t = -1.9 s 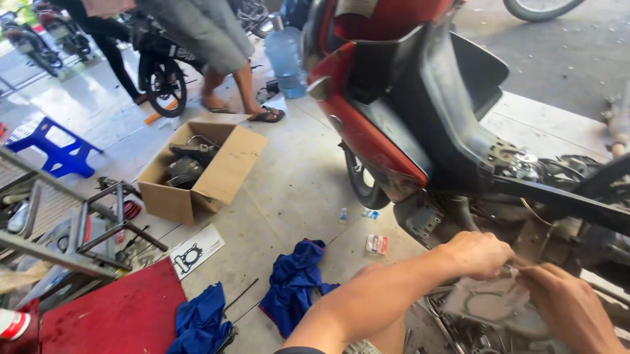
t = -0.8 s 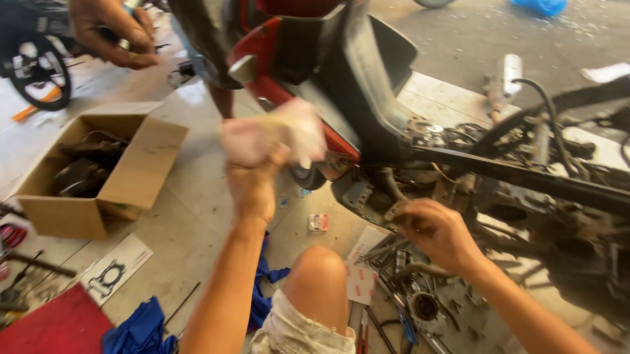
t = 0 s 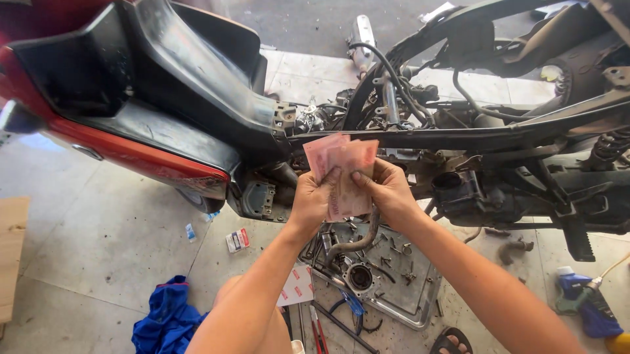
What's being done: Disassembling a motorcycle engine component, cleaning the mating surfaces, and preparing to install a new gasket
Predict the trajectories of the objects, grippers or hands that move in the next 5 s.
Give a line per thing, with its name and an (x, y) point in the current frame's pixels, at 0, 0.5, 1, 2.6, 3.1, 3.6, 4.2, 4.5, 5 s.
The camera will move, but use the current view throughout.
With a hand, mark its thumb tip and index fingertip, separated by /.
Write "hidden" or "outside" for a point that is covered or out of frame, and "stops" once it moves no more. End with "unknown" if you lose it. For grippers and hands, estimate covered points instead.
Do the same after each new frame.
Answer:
stack of pink banknotes: (344, 174) (341, 160) (330, 159) outside (494, 284) (438, 248) (441, 273) (437, 267) (432, 259)
black wallet: hidden hidden hidden hidden outside (442, 285) (456, 308) (454, 302) (449, 298)
left hand: (337, 173)/(343, 175) (330, 157)/(333, 158) (339, 156)/(344, 166) outside (492, 315)/(490, 309) (447, 282)/(458, 255) (447, 323)/(443, 302) (438, 305)/(422, 293) (428, 298)/(417, 286)
right hand: (352, 175)/(354, 165) (351, 164)/(358, 157) (345, 158)/(345, 144) unknown

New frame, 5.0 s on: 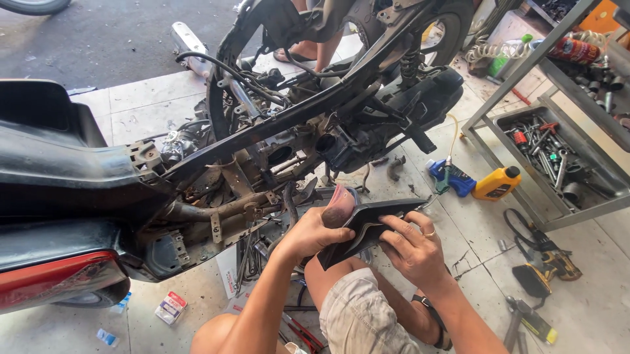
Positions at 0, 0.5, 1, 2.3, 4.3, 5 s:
stack of pink banknotes: (340, 206) (350, 210) (369, 253) (356, 247) (374, 257) (365, 273)
black wallet: (366, 226) (350, 250) (377, 272) (363, 300) (383, 278) (379, 300)
blue banknote: hidden outside outside (385, 245) hidden (378, 277)
left hand: (354, 236)/(342, 233) (336, 233)/(337, 212) (360, 276)/(356, 263) (356, 248)/(368, 262) (358, 279)/(359, 269) (354, 296)/(358, 283)
right hand: (376, 235)/(379, 237) (361, 254)/(354, 246) (374, 241)/(375, 233) (394, 245)/(395, 235) unknown

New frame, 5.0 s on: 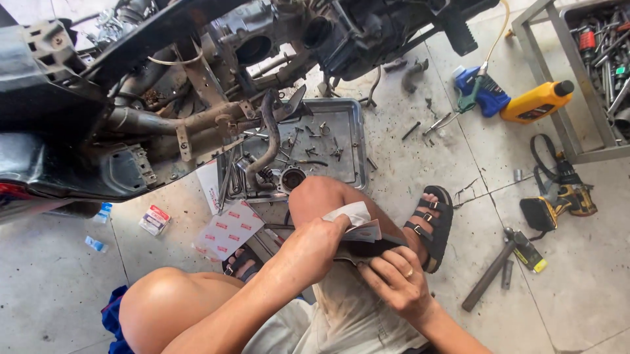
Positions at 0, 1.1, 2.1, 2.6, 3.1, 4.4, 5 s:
stack of pink banknotes: (349, 218) (357, 210) (349, 199) (353, 206) (355, 205) (358, 218) hidden
black wallet: (362, 251) (350, 235) (336, 243) (339, 244) (345, 241) (351, 241) (348, 232)
left hand: (333, 244)/(340, 229) (348, 216)/(340, 230) (349, 216)/(346, 206) (359, 224)/(353, 208) (351, 228)/(354, 202) (346, 230)/(358, 221) (330, 218)/(334, 221)
right hand: (366, 268)/(361, 264) (372, 220)/(375, 209) (373, 224)/(373, 205) (374, 224)/(374, 205) (377, 227)/(378, 205) (371, 227)/(370, 189) (377, 218)/(360, 211)

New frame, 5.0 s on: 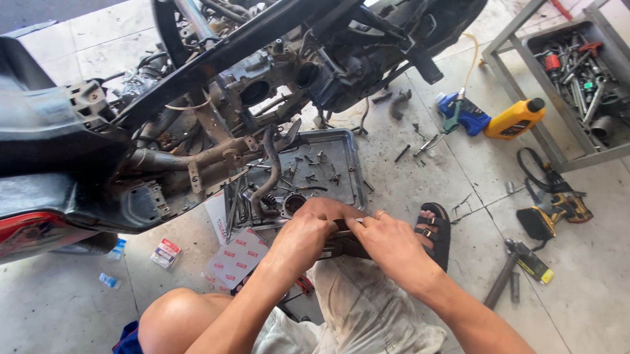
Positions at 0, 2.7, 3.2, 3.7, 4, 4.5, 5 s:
metal engine part with curved rubber hose: (280, 199) (280, 199) (280, 199) (280, 199) (280, 199) (280, 199) (272, 180)
left hand: (324, 232)/(329, 235) (351, 237)/(348, 238) unknown

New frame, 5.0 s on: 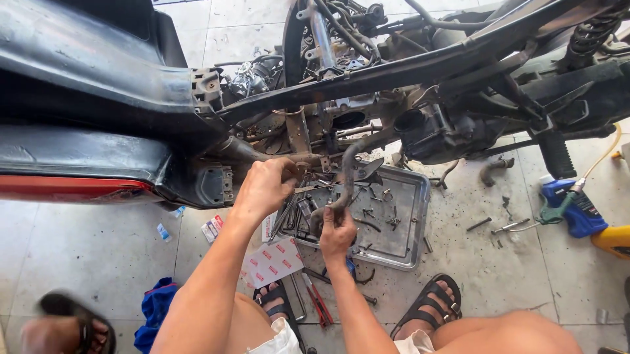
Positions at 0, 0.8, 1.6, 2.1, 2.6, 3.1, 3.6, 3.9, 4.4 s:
metal engine part with curved rubber hose: (333, 210) (308, 224) (331, 217) (316, 240) (352, 231) (354, 228) (363, 226) (371, 231) (363, 225)
left hand: (292, 185)/(299, 176) (279, 220)/(272, 213) (281, 226)/(282, 210) (274, 236)/(273, 221) (284, 197)/(282, 190) (295, 180)/(290, 173) (299, 175)/(297, 164) (310, 175)/(304, 162) (307, 171)/(304, 154)
right hand: (326, 207)/(327, 209) (376, 197)/(361, 201) (376, 240)/(353, 205) (339, 252)/(337, 220) (387, 224)/(377, 209) (381, 213)/(397, 210) (371, 207)/(407, 210) (373, 213)/(397, 211) (357, 208)/(385, 208)

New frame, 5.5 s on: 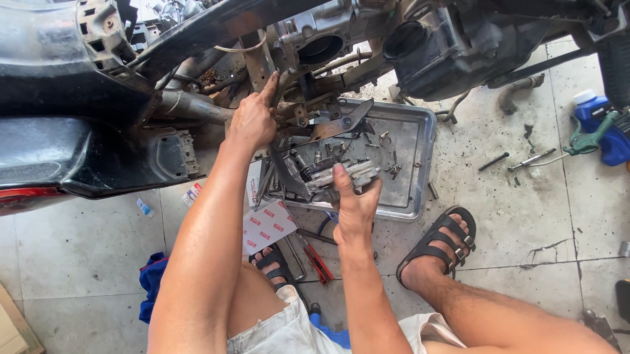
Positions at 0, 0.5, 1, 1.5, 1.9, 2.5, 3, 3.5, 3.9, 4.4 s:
metal engine part with curved rubber hose: (327, 178) (331, 177) (341, 173) (368, 163) (350, 159) (367, 162) (378, 178) (360, 184) (353, 191) (358, 209)
left hand: (272, 111)/(276, 75) (289, 106)/(286, 92) (289, 104)/(283, 94) (298, 106)/(287, 86) (294, 114)/(280, 87) (304, 140)/(285, 114) (291, 150)/(275, 146) (266, 129)/(255, 130) (260, 108)/(242, 100) (292, 141)/(303, 127)
right hand: (336, 165)/(358, 169) (352, 167)/(364, 164) (332, 165)/(366, 152) (389, 145)/(404, 143) (365, 146)/(382, 146) (385, 165)/(398, 142) (388, 186)/(398, 146) (364, 215)/(374, 156) (395, 200)/(386, 167) (407, 217)/(386, 185)

